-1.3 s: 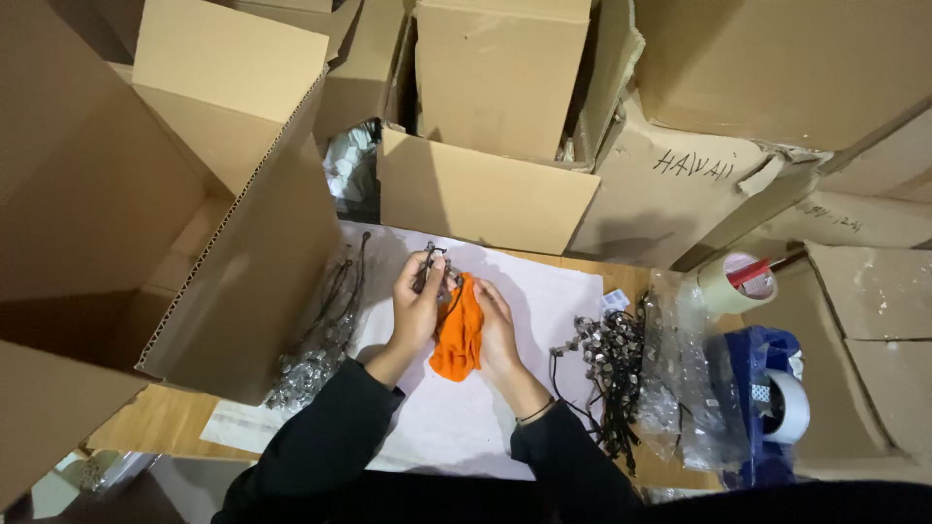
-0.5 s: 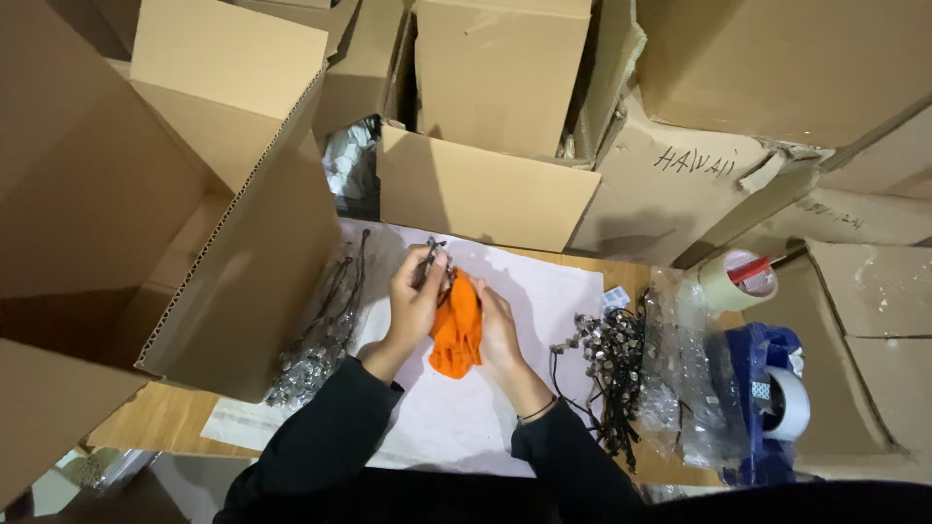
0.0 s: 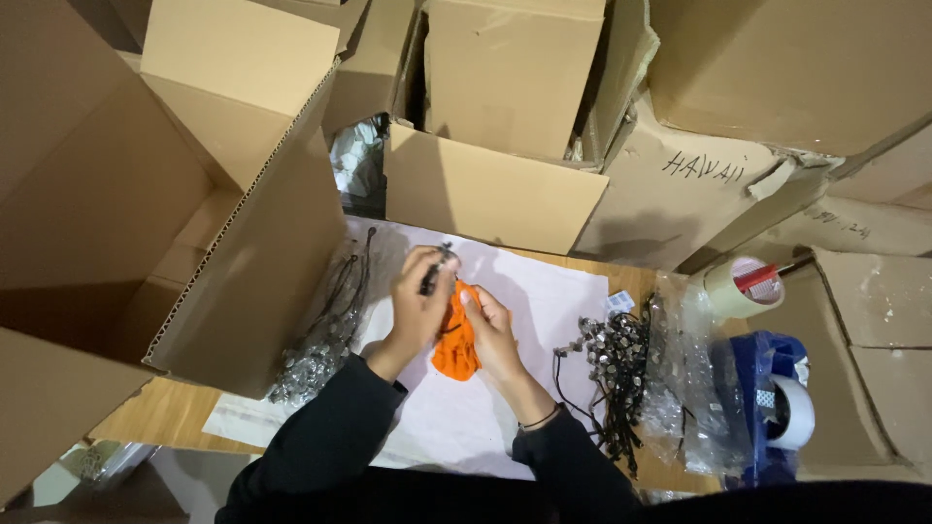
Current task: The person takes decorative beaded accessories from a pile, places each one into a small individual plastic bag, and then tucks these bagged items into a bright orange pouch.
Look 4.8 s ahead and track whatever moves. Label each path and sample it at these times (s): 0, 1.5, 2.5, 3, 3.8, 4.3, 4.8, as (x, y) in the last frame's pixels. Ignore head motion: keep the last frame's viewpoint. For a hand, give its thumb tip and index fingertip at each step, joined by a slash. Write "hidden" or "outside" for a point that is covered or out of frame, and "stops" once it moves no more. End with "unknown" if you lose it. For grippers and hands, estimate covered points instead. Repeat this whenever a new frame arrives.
orange cloth pouch: (454, 341) (477, 337) (462, 353) (476, 351) (482, 348) (481, 345) (492, 340)
black cord beaded necklace: (437, 268) (391, 254) (434, 272) (402, 264) (395, 264) (387, 261) (383, 257)
left hand: (452, 262)/(454, 262) (389, 233)/(389, 234) (437, 260)/(442, 265) (396, 242)/(401, 244) (385, 237)/(387, 235) (373, 237)/(377, 234) (368, 243)/(377, 237)
right hand: (465, 298)/(453, 303) (480, 287)/(471, 300) (460, 297)/(458, 318) (439, 313)/(446, 340) (432, 375)/(446, 393) (433, 378)/(463, 384) (447, 400)/(466, 413)

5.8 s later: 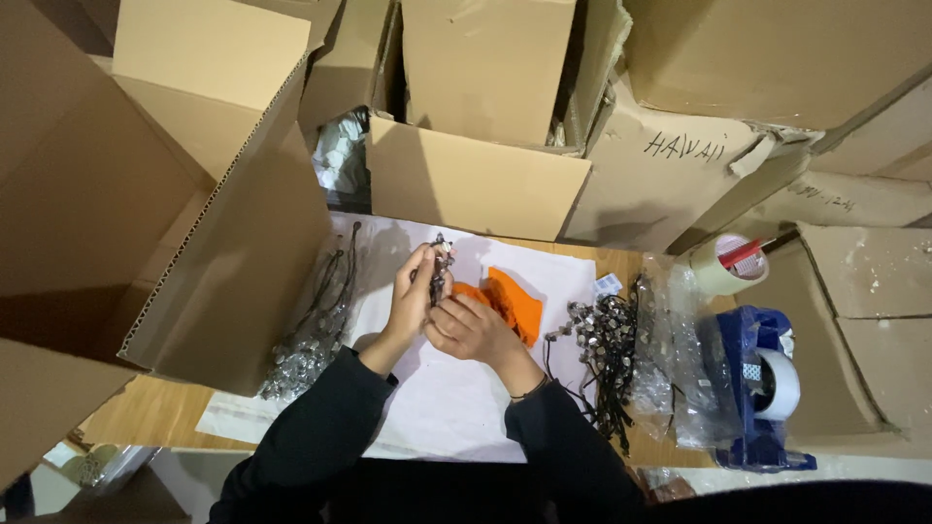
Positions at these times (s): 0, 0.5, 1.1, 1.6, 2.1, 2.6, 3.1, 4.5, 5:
black cord beaded necklace: (440, 271) (449, 280) (471, 301) (463, 305) (473, 308) (484, 287) (477, 292) (458, 295) (457, 299)
left hand: (428, 248)/(452, 250) (445, 256)/(456, 274) (441, 257)/(446, 272) (443, 263)/(454, 276) (446, 270)/(465, 272) (476, 286)/(485, 291) (477, 306)/(473, 302) (455, 280)/(461, 293) (455, 276)/(463, 290)
right hand: (431, 322)/(426, 325) (433, 316)/(432, 313) (526, 269)/(503, 266) (478, 269)/(481, 272) (493, 282)/(504, 279) (494, 272)/(501, 287) (492, 278)/(497, 285) (467, 276)/(457, 294) (468, 274)/(458, 276)

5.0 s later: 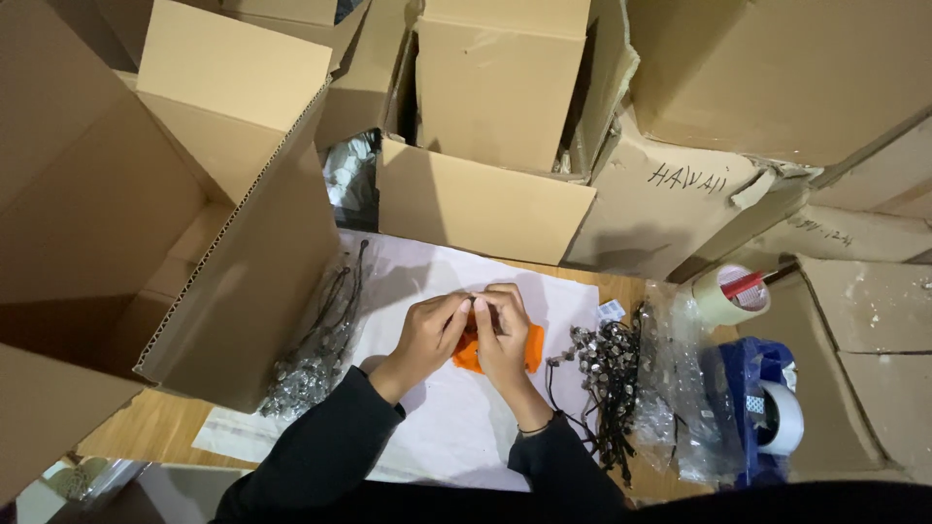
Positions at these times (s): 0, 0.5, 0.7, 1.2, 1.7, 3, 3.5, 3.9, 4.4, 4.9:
black cord beaded necklace: (470, 320) (470, 318) (473, 316) (472, 314) (469, 322) (475, 331) (473, 330) (472, 331) (475, 335) (486, 337)
left hand: (470, 298)/(477, 312) (464, 297)/(467, 297) (468, 293)/(472, 296) (469, 292)/(472, 293) (470, 292)/(475, 294) (478, 294)/(478, 291) (477, 295)/(476, 291) (475, 291)/(477, 291) (480, 297)/(479, 289) (488, 303)/(488, 296)

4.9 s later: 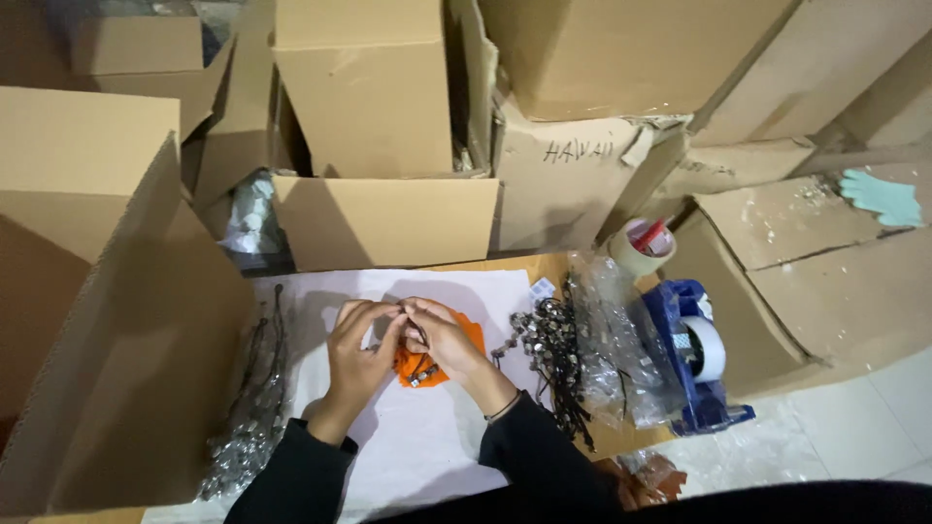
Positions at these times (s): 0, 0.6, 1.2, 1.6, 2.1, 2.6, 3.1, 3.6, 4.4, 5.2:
black cord beaded necklace: (415, 349) (412, 353) (401, 354) (397, 354) (397, 351) (398, 355) (393, 355) (400, 352) (396, 352) (412, 327)
right hand: (408, 310)/(397, 310) (412, 306)/(404, 310) (404, 305)/(399, 311) (406, 310)/(400, 313) (407, 304)/(402, 315) (411, 310)/(403, 314) (396, 307)/(394, 311) (406, 304)/(399, 313) (402, 304)/(412, 313) (427, 283)/(414, 282)

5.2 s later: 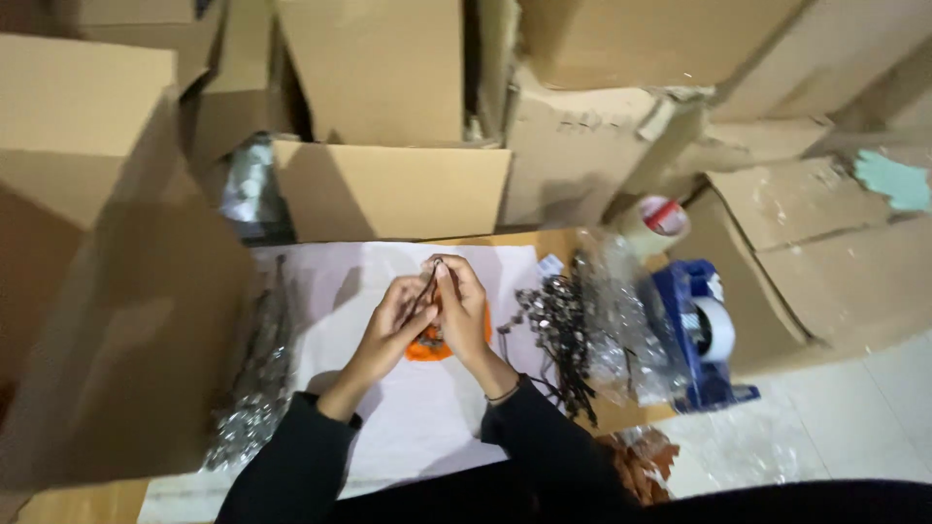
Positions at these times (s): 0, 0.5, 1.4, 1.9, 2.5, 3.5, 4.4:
black cord beaded necklace: (425, 309) (450, 319) (441, 308) (440, 310) (439, 330) (375, 306) (344, 301)
long clear plastic bag: hidden hidden (634, 326) (646, 336) (561, 266) (333, 233) (289, 256)
left hand: (434, 305)/(428, 287) (453, 326)/(456, 325) (428, 309)/(438, 306) (432, 311)/(443, 306) (433, 338)/(451, 322) (404, 296)/(403, 302) (368, 280)/(372, 278)
right hand: (443, 265)/(429, 262) (525, 266)/(515, 264) (663, 402)/(668, 380) (686, 393)/(688, 395) (539, 327)/(538, 325) (425, 324)/(446, 325) (411, 315)/(415, 315)

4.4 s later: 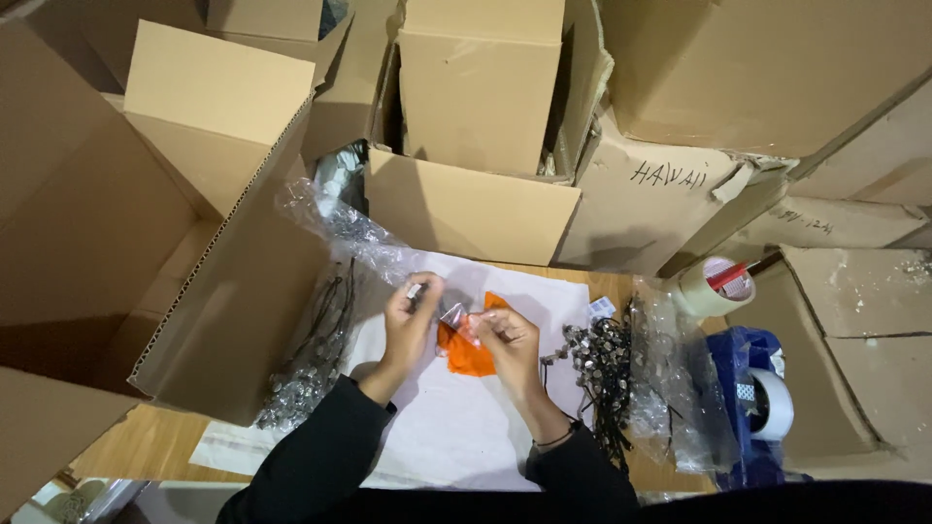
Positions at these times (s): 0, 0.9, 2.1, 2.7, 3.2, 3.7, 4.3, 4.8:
black cord beaded necklace: (415, 295) (439, 317) (445, 338) (468, 341) (469, 339) (488, 333) (489, 332) (477, 333)
long clear plastic bag: (371, 247) (359, 295) (395, 276) (414, 246) (421, 273) (409, 274) (413, 285) (412, 282)
left hand: (440, 280)/(443, 279) (474, 310)/(469, 309) (483, 312)/(479, 321) (483, 317)/(484, 317) (467, 308)/(466, 314) (464, 302)/(462, 313) (464, 307)/(470, 307) (466, 311)/(473, 310)
right hand: (470, 320)/(474, 321) (493, 312)/(482, 314) (475, 330)/(478, 310) (455, 359)/(457, 302) (463, 335)/(454, 309) (472, 319)/(468, 307) (479, 314)/(475, 305) (467, 351)/(482, 292)

